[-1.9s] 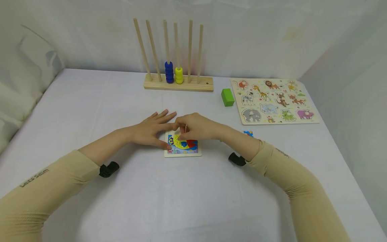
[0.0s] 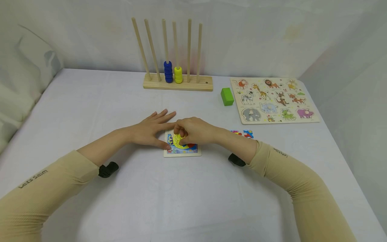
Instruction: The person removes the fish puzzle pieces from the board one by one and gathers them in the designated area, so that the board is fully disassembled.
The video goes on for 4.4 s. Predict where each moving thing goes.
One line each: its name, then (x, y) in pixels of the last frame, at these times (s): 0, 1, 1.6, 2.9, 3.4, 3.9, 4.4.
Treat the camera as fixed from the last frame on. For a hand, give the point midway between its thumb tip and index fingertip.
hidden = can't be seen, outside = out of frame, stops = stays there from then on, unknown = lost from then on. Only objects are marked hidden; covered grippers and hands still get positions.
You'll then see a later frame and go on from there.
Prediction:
blue and yellow fish-eye puzzle piece: (172, 139) (172, 139) (171, 133) (207, 129) (217, 135) (221, 142) (222, 145)
right hand: (173, 140) (171, 137) (169, 130) (206, 127) (217, 133) (220, 140) (220, 142)

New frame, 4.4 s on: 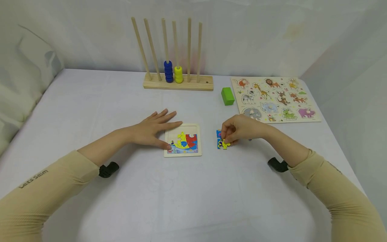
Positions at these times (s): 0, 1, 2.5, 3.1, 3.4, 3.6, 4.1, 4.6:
right hand: (221, 142) (220, 142) (179, 137) stops

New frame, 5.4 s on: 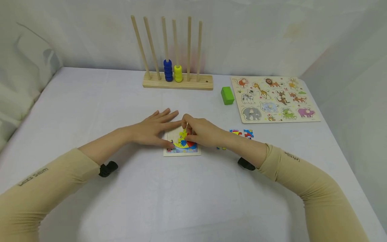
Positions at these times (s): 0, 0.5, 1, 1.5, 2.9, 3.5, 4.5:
yellow fish-body puzzle piece: (183, 137) (183, 137) (200, 137) (233, 137) (235, 146) stops
right hand: (180, 134) (178, 131) (196, 132) (230, 134) (219, 125) (189, 135) (186, 139)

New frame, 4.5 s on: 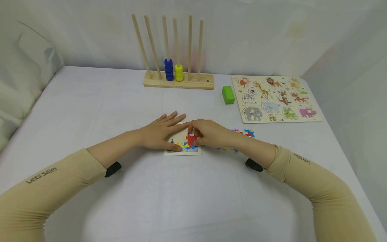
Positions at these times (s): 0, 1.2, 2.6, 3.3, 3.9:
red fish-tail puzzle piece: (192, 138) (192, 137) (229, 136) (250, 144) hidden
right hand: (186, 139) (187, 138) (225, 136) (246, 143) unknown

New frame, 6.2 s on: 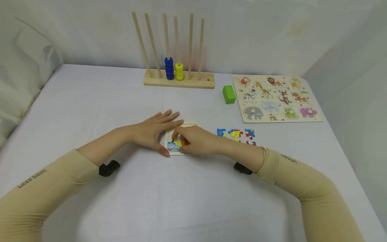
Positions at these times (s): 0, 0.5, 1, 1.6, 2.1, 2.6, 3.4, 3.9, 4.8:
light blue corner puzzle piece with pink spot: (172, 147) (173, 146) (173, 146) (173, 146) (172, 142) (184, 131) (217, 142) (222, 155) (222, 157)
right hand: (172, 146) (172, 145) (171, 145) (170, 142) (169, 136) (182, 126) (215, 138) (220, 150) (215, 141)

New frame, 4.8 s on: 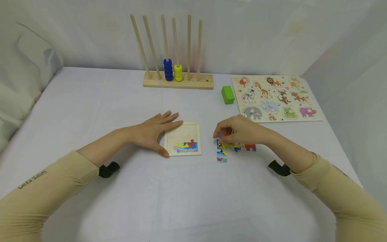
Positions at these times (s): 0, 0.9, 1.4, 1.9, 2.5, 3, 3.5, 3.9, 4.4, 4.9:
light blue and yellow fish-belly puzzle piece: (183, 147) (183, 147) (182, 147) (183, 147) (182, 147) (182, 147) (182, 147) (182, 147) (191, 142) (219, 143)
right hand: (214, 141) (180, 146) (178, 148) (178, 148) (178, 148) (178, 147) (178, 145) (177, 144) (188, 138) (216, 139)

